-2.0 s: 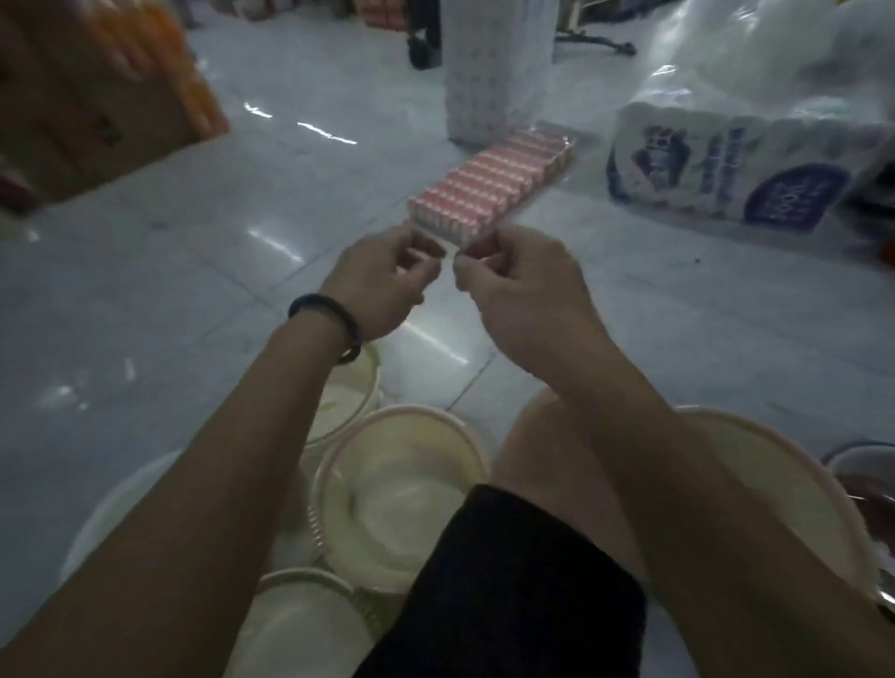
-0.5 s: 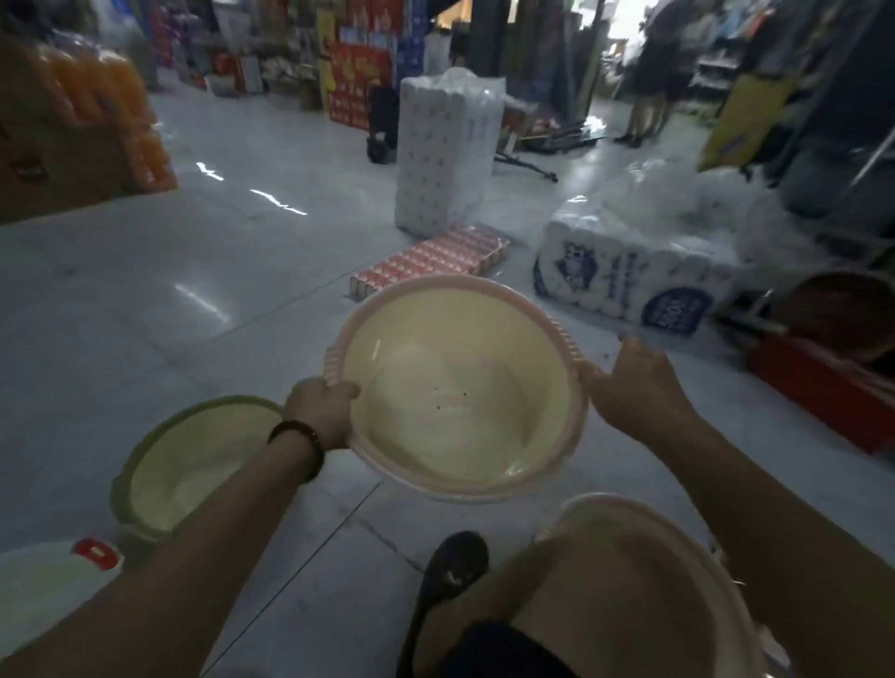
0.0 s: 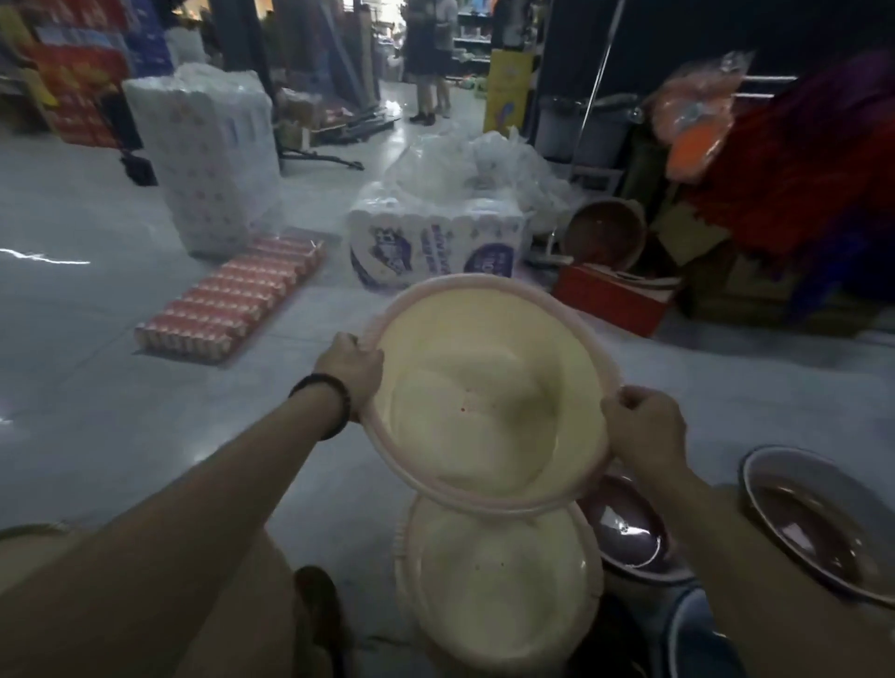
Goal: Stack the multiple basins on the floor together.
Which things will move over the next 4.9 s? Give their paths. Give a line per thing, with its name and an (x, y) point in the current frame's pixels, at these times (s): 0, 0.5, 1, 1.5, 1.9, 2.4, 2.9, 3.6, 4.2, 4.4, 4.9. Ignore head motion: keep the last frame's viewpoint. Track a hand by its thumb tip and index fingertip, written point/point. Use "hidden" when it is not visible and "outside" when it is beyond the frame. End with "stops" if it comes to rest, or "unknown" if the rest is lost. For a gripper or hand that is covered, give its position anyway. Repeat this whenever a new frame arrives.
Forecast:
cream basin with pink rim: (487, 394) (506, 539) (500, 552) (499, 587) (499, 587) (499, 587) (499, 587) (499, 587) (499, 587) (499, 587) hidden
large cream basin with green rim: outside outside outside outside outside outside outside (145, 466) (509, 423) (514, 500) (502, 552)
left hand: (377, 349)/(369, 351) (407, 508)/(405, 509) (406, 526)/(405, 520) (427, 414)/(432, 411) outside outside outside outside (398, 405)/(396, 389) (418, 479)/(413, 466) (409, 529)/(404, 504)
right hand: (610, 406)/(606, 410) (609, 565)/(600, 554) (589, 584)/(589, 572) (458, 427)/(455, 415) outside outside outside (267, 400)/(297, 385) (614, 450)/(611, 440) (617, 528)/(612, 515) (594, 571)/(593, 558)

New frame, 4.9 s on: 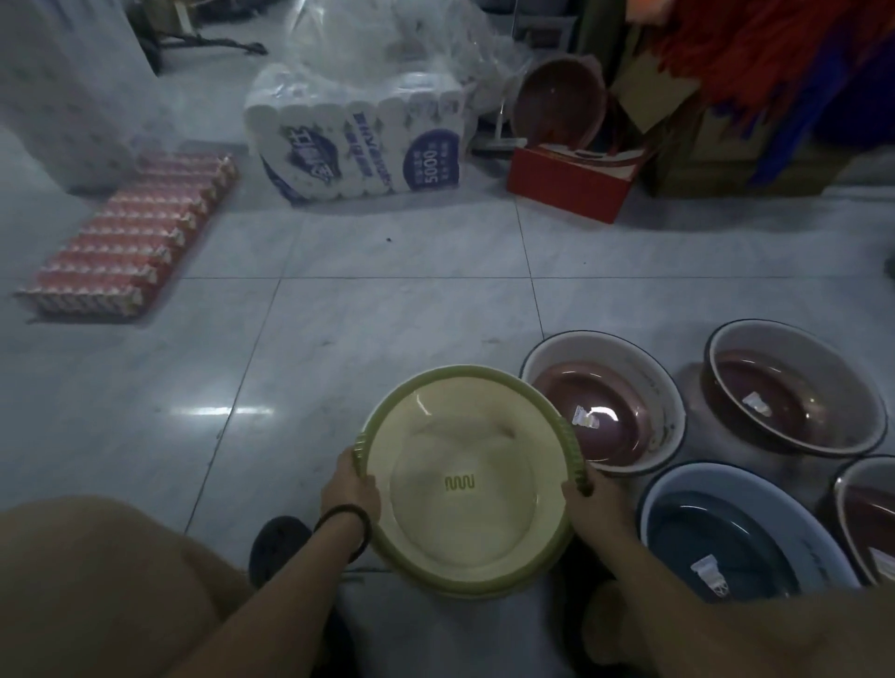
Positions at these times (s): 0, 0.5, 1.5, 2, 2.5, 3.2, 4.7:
large cream basin with green rim: (468, 478) (428, 432) (394, 394) (394, 394) (394, 394) (394, 394) hidden
small cream basin with green rim: outside outside outside outside outside (366, 300) (388, 383)
left hand: (364, 477)/(357, 451) (344, 454)/(313, 408) outside outside outside/(1, 609) (368, 395)/(375, 369) (292, 386)/(290, 384)
right hand: (563, 484)/(561, 469) (507, 429)/(504, 404) (51, 491)/(86, 465) (111, 586)/(109, 583) (156, 505)/(174, 499) (443, 341)/(456, 339) (385, 392)/(405, 397)

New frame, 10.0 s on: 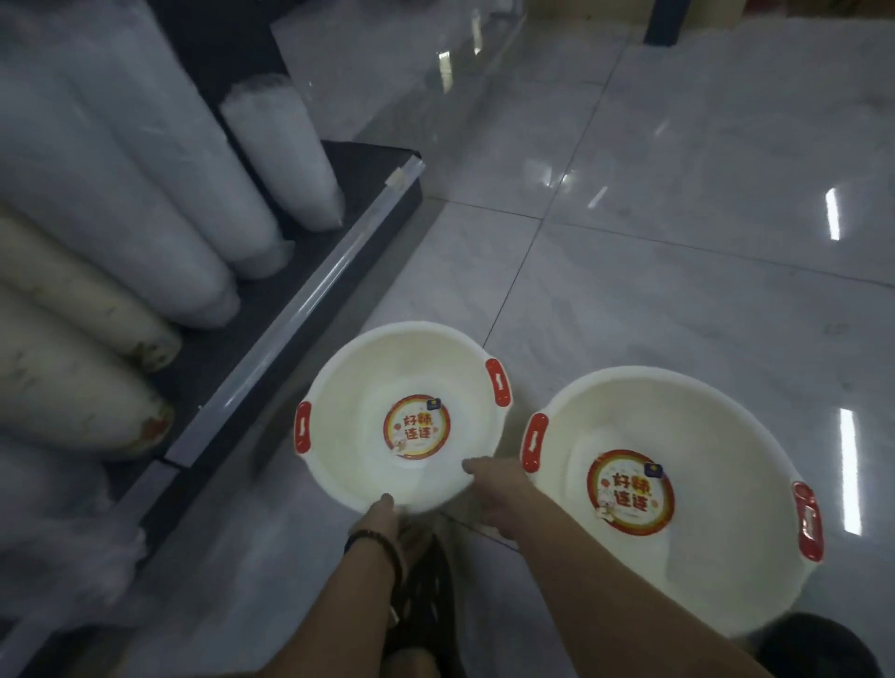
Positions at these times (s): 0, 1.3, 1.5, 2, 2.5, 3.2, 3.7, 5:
white basin with red handles: (404, 415) (707, 509) (694, 493) (682, 491) (464, 637) stops
white basin with red handles: outside outside outside outside outside outside outside (465, 348)
left hand: (397, 492)/(407, 505) (575, 471)/(550, 432) (564, 459)/(544, 420) (556, 471)/(534, 443) (527, 387)/(496, 382) outside outside (259, 569)/(271, 552)
right hand: (463, 469)/(471, 475) (847, 553)/(868, 541) (823, 541)/(845, 543) (809, 536)/(828, 543) (637, 405)/(628, 381) outside outside (889, 368)/outside

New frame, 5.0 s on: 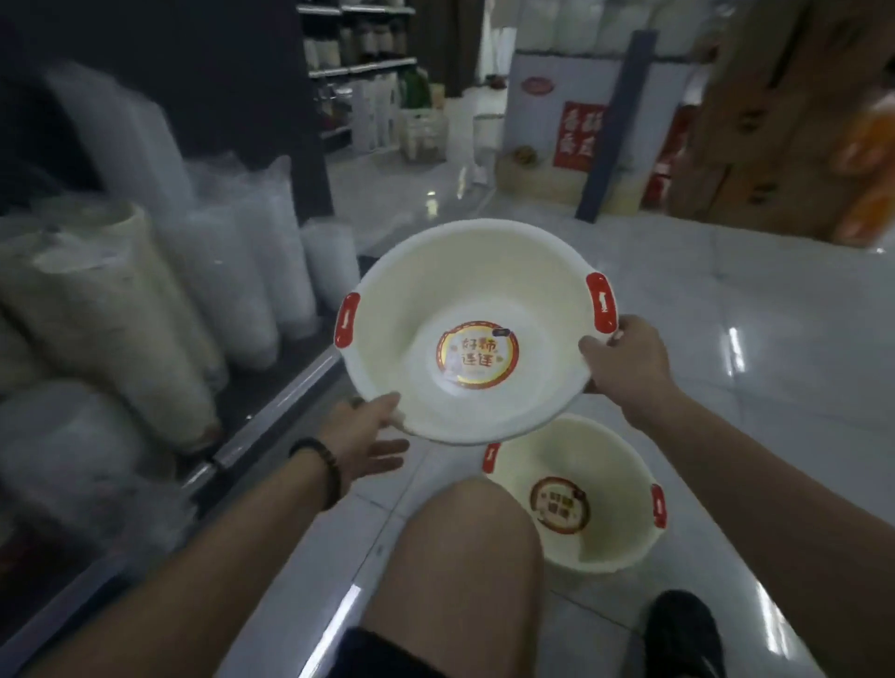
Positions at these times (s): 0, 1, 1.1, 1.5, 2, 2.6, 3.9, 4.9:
white basin with red handles: (475, 330) (579, 483) (578, 483) (575, 488) (589, 479) (589, 479) hidden hidden
left hand: (402, 396)/(396, 403) (507, 467)/(495, 464) (507, 470)/(496, 464) (506, 479)/(492, 471) (517, 371)/(507, 380) outside outside unknown
right hand: (583, 346)/(591, 333) (656, 509)/(666, 514) (659, 511)/(664, 515) (656, 521)/(663, 529) (530, 381)/(531, 384) outside outside unknown

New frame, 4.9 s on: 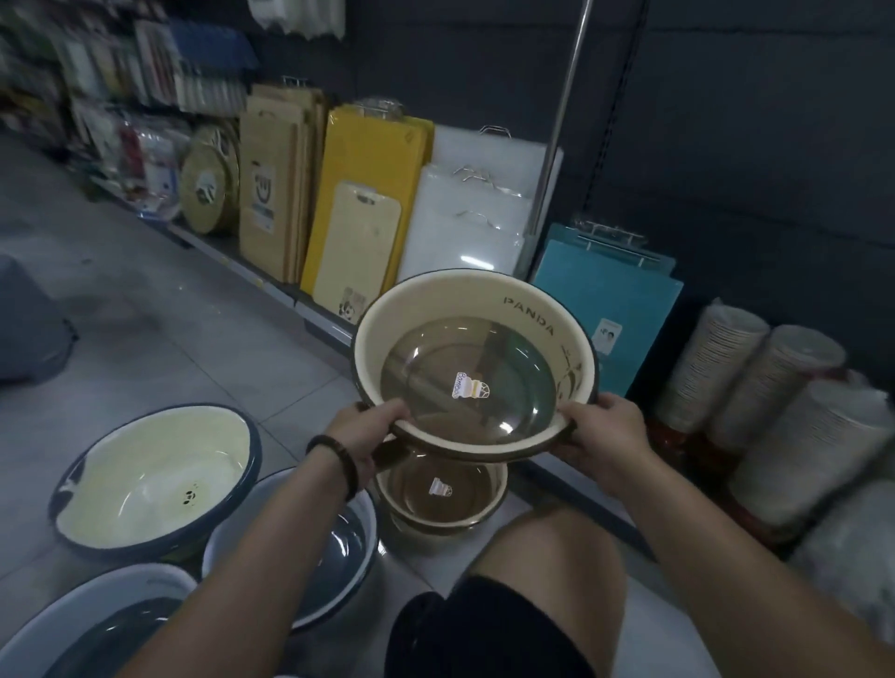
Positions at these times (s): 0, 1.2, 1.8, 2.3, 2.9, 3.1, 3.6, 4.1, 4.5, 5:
brown and cream panda basin: (474, 365) (462, 478) (486, 509) (487, 509) (487, 509) (487, 509) hidden hidden hidden hidden
blue-grey panda basin: (296, 548) (296, 548) (296, 548) (296, 548) (361, 505) (426, 466) (493, 508) (481, 524) stops
left hand: (412, 419)/(405, 417) (413, 505)/(400, 498) (430, 540)/(416, 541) (284, 574)/(269, 581) (282, 539)/(291, 543) (347, 482)/(353, 480) (426, 496)/(416, 486) (418, 512)/(415, 502) (407, 514)/(392, 510) outside
right hand: (563, 415)/(573, 398) (498, 522)/(514, 526) (521, 564)/(554, 555) (355, 543)/(356, 539) (429, 492)/(424, 492) (495, 468)/(495, 466) (557, 525)/(566, 520) (545, 547)/(548, 540) (518, 510)/(529, 508) (303, 480)/(310, 489)

